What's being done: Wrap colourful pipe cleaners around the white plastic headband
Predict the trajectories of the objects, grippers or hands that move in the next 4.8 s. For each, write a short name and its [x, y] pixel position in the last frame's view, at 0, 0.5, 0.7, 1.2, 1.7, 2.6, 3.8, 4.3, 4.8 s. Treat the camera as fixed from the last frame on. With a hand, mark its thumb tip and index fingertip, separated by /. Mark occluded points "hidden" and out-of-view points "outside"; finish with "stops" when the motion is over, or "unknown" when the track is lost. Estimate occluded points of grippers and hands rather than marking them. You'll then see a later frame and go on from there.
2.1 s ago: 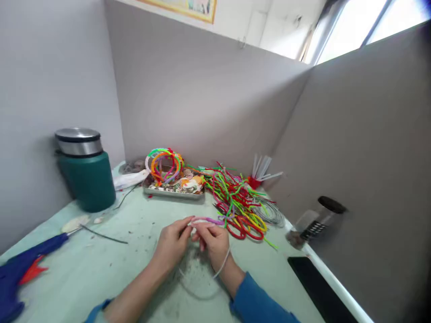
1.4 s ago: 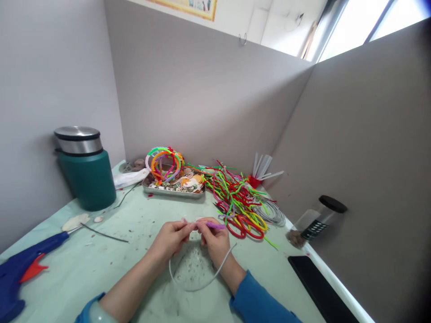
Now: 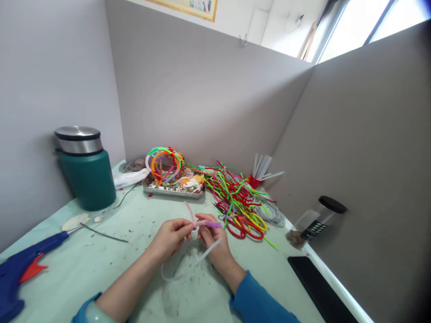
white plastic headband partly wrapped in purple and pale pink pipe cleaners: [193, 230] [191, 238] [187, 229] [186, 227] [193, 230] [191, 232] [190, 230] [192, 239] [192, 231]
right hand: [202, 224]/[197, 216] [200, 226]/[194, 223] [200, 226]/[194, 226] [201, 227]/[198, 229] [198, 230]/[193, 230] [196, 232]/[197, 225] [198, 228]/[196, 226] [200, 226]/[193, 221] [198, 226]/[195, 230]

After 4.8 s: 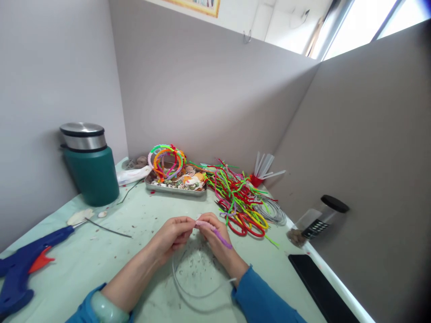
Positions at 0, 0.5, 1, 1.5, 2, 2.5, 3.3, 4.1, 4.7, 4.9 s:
left hand: [197, 222]/[193, 231] [198, 218]/[196, 223] [198, 219]/[194, 227] [199, 228]/[197, 232] [199, 227]/[199, 228] [197, 221]/[196, 229] [195, 217]/[194, 229] [196, 222]/[200, 223] [194, 217]/[195, 220] [195, 217]/[195, 222]

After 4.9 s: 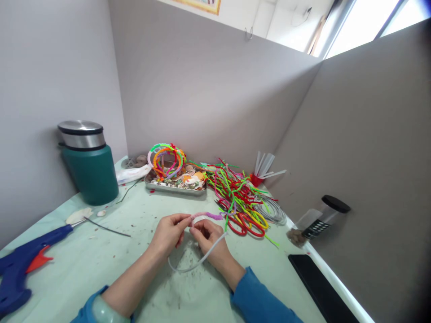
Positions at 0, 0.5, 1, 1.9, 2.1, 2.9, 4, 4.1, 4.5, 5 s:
left hand: [194, 217]/[194, 222] [193, 220]/[195, 225] [194, 218]/[191, 227] [200, 218]/[196, 234] [197, 215]/[191, 233] [196, 222]/[198, 216] [199, 226]/[200, 229] [201, 227]/[200, 225] [196, 227]/[195, 229] [198, 221]/[196, 231]
right hand: [194, 229]/[193, 233] [199, 228]/[194, 230] [199, 226]/[197, 222] [200, 222]/[197, 222] [201, 222]/[200, 223] [206, 218]/[202, 219] [202, 220]/[199, 223] stops

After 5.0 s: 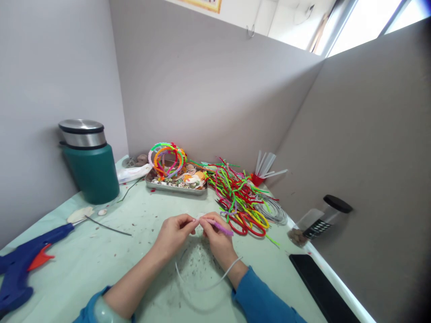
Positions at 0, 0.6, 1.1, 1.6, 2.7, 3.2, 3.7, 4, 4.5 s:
white plastic headband partly wrapped in purple and pale pink pipe cleaners: [195, 223] [192, 226] [194, 220] [195, 221] [196, 222] [192, 226] [191, 239] stops
left hand: [199, 220]/[197, 230] [197, 221]/[194, 230] [195, 221]/[198, 218] [195, 221]/[199, 219] [199, 220]/[198, 225] [192, 224]/[194, 228] [191, 238]/[192, 243] [184, 237]/[187, 240] [182, 237]/[182, 238]
right hand: [203, 220]/[202, 223] [201, 222]/[198, 224] [208, 216]/[204, 218] [206, 217]/[201, 219] [204, 219]/[202, 220] [199, 225]/[198, 223] [194, 243]/[194, 239] [196, 238]/[193, 240] [196, 238]/[192, 240]

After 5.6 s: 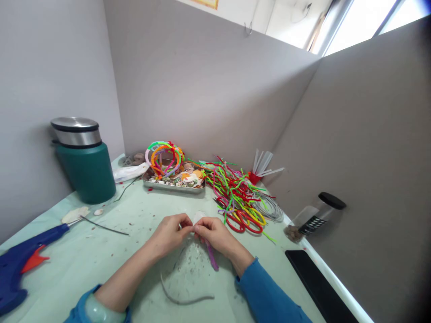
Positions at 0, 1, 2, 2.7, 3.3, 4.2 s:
white plastic headband partly wrapped in purple and pale pink pipe cleaners: [192, 231] [192, 222] [186, 214] [186, 214] [186, 216] [188, 222]
green pipe cleaner: [227, 208] [227, 208] [227, 208] [227, 208] [227, 205] [214, 222]
left hand: [193, 226]/[192, 231] [193, 218]/[191, 226] [188, 212]/[181, 215] [188, 211]/[186, 217] [189, 213]/[188, 218] [193, 217]/[191, 223]
right hand: [195, 228]/[195, 234] [208, 211]/[202, 219] [201, 218]/[199, 224] [217, 208]/[212, 213] [226, 217]/[225, 221] [218, 218]/[219, 220]

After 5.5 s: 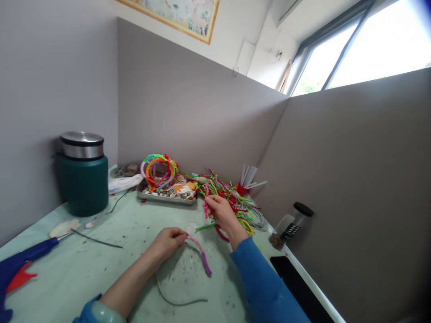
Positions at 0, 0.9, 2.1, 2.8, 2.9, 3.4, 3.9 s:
hot pink pipe cleaner: [207, 201] [202, 213] [208, 208] [208, 210] [208, 210] [203, 208] [181, 221]
left hand: [191, 234]/[189, 240] [190, 232]/[190, 237] [190, 231]/[187, 241] [189, 223]/[184, 230] [189, 224]/[185, 231] [196, 234]/[189, 242] [178, 210]/[180, 214]
right hand: [207, 198]/[204, 203] [199, 213]/[196, 216] [197, 215]/[198, 224] [199, 214]/[199, 222] [199, 214]/[198, 222] [197, 216]/[197, 226] [185, 236]/[194, 244]

